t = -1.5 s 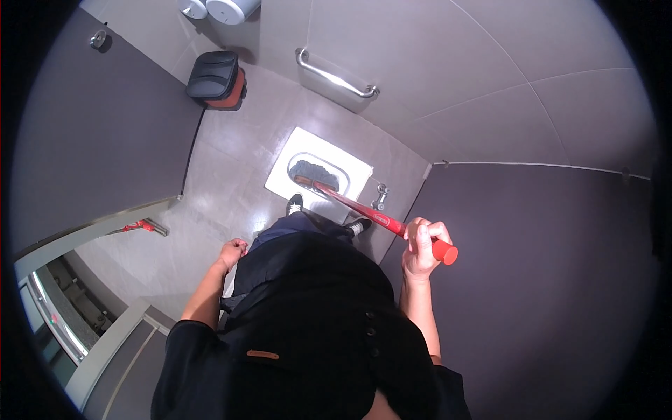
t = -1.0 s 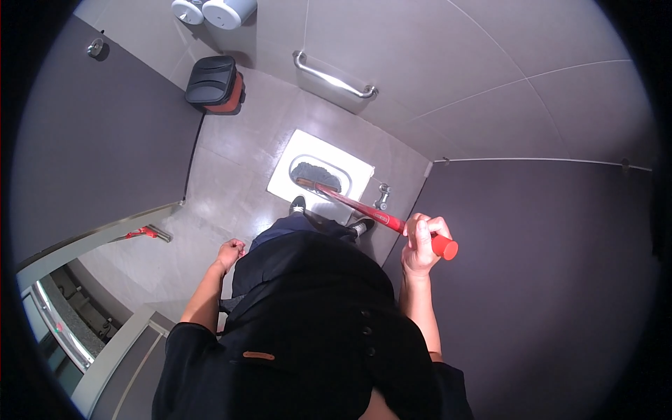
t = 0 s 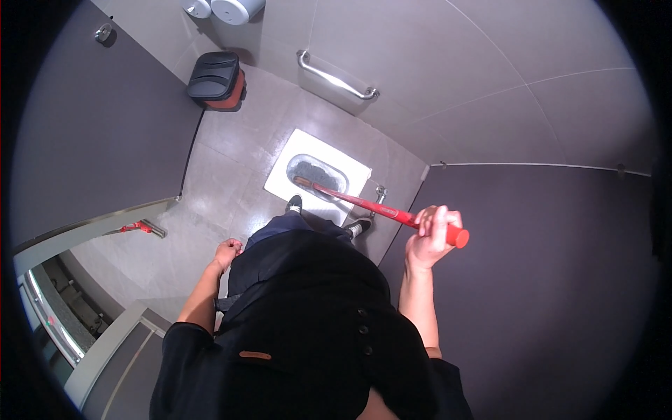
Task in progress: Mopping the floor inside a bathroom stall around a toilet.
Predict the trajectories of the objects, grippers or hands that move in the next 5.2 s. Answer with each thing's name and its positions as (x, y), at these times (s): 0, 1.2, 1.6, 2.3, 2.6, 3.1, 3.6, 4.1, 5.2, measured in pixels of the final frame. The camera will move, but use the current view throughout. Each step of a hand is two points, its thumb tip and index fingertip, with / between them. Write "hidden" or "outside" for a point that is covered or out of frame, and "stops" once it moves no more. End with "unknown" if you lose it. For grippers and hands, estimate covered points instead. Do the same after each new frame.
red-handled mop with grey string head: (368, 205) (379, 202) (392, 199) (377, 180) (375, 188) (374, 180) (425, 189) (423, 159) (381, 92)
left hand: (238, 249)/(241, 251) (231, 248)/(233, 250) (233, 251)/(235, 252) (226, 248)/(229, 251) (228, 245)/(230, 247) (229, 247)/(232, 248) (237, 252)/(239, 254) (238, 254)/(241, 256) (236, 263)/(239, 263)
right hand: (442, 214)/(436, 230) (432, 213)/(432, 227) (550, 235)/(540, 258) (466, 192)/(459, 207) (459, 206)/(456, 225) (465, 185)/(461, 204) unknown

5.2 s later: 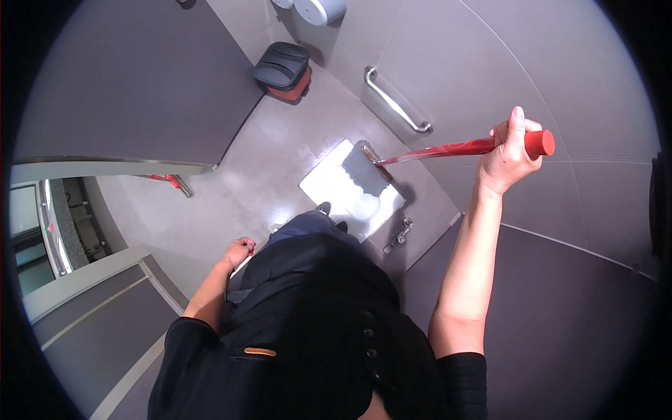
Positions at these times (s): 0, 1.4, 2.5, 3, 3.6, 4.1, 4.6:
red-handled mop with grey string head: (430, 152) (309, 81) (204, 185) (147, 236) (170, 229) (201, 219) (220, 223)
left hand: (251, 250)/(254, 251) (185, 142)/(188, 146) (136, 171)/(152, 178) (98, 228)/(110, 231) (123, 244)/(128, 233) (123, 252)/(118, 251) (140, 252)/(136, 252)
right hand: (519, 116)/(512, 133) (350, 76)/(343, 87) (134, 190)/(137, 185) (104, 242)/(103, 237) (145, 223)/(146, 222) (239, 208)/(234, 207) (250, 214)/(249, 217)

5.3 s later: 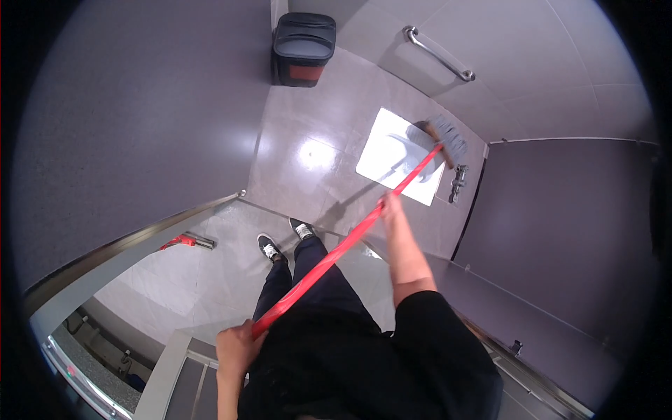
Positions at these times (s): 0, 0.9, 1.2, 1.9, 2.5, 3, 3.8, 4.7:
red-handled mop with grey string head: (355, 234) (363, 236) (369, 232) (335, 245) (379, 228) (324, 260) (384, 228) (363, 237)
left hand: (264, 339)/(249, 339) (241, 339)/(236, 341) (255, 339)/(246, 341) (213, 357)/(208, 358) (256, 339)/(249, 339) (219, 383)/(214, 383) (261, 322)/(258, 324) (226, 329)/(225, 330)
right hand: (386, 194)/(384, 199) (383, 209)/(385, 213) (392, 201)/(392, 204) (352, 220)/(356, 227) (410, 191)/(409, 197) (335, 228)/(342, 237) (414, 191)/(418, 200) (389, 207)/(395, 217)

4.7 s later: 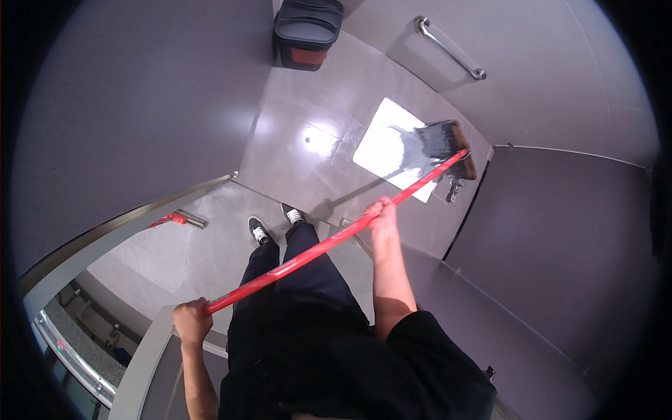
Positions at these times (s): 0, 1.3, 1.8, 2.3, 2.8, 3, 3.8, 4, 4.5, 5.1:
red-handled mop with grey string head: (346, 232) (343, 238) (327, 243) (296, 249) (360, 231) (348, 233) (319, 235) (356, 226) (300, 241) (318, 233)
left hand: (203, 313)/(201, 314) (202, 319)/(199, 323) (192, 352)/(190, 355) (172, 372)/(169, 374) (215, 322)/(212, 326) (207, 336)/(204, 339) (181, 344)/(177, 351) (206, 316)/(202, 322) (178, 359)/(177, 361) (178, 335)/(175, 337)
right hand: (379, 202)/(384, 213) (379, 203)/(385, 215) (354, 208)/(356, 214) (314, 214)/(322, 223) (397, 191)/(402, 201) (381, 193)/(385, 200) (340, 203)/(347, 217) (386, 192)/(392, 205) (336, 203)/(331, 206) (344, 199)/(351, 211)

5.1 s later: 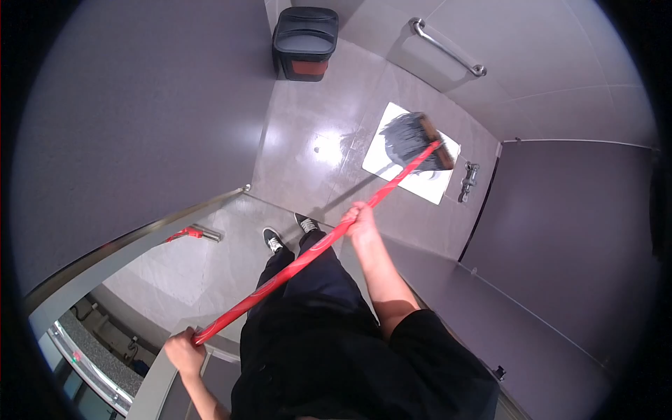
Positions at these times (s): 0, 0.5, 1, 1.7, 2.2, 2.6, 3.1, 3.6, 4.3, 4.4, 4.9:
red-handled mop with grey string head: (328, 240) (335, 241) (280, 263) (376, 231) (302, 262) (303, 258) (370, 231) (294, 264) (322, 247) (310, 253) (268, 286)
left hand: (194, 343)/(191, 345) (207, 344)/(205, 348) (166, 394)/(164, 397) (226, 330)/(222, 330) (186, 379)/(186, 383) (171, 373)/(168, 376) (230, 335)/(225, 336) (190, 391)/(182, 399) (197, 368)/(194, 370) (187, 378)/(184, 381) (179, 415)/outside
right hand: (353, 206)/(361, 218) (369, 200)/(369, 206) (292, 233)/(299, 239) (419, 197)/(418, 212) (335, 219)/(335, 224) (330, 222)/(336, 231) (407, 190)/(409, 199) (315, 229)/(320, 236) (346, 214)/(351, 222) (333, 217)/(337, 226) (285, 246)/(291, 252)

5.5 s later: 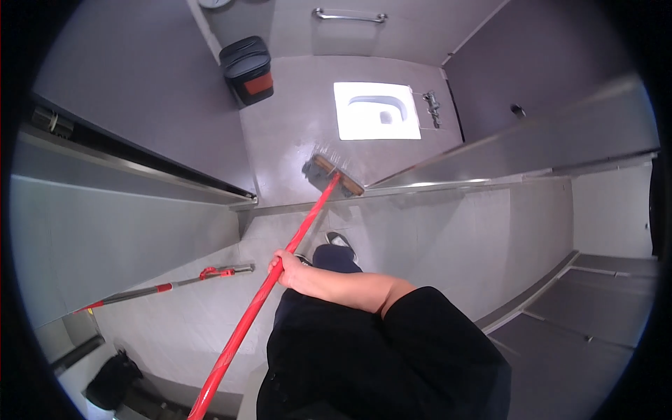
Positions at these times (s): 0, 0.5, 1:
red-handled mop with grey string head: (275, 273) (337, 297) (424, 255)
left hand: outside outside (468, 297)/(471, 289)
right hand: (274, 257)/(277, 263) (328, 278)/(328, 278) (403, 244)/(404, 243)

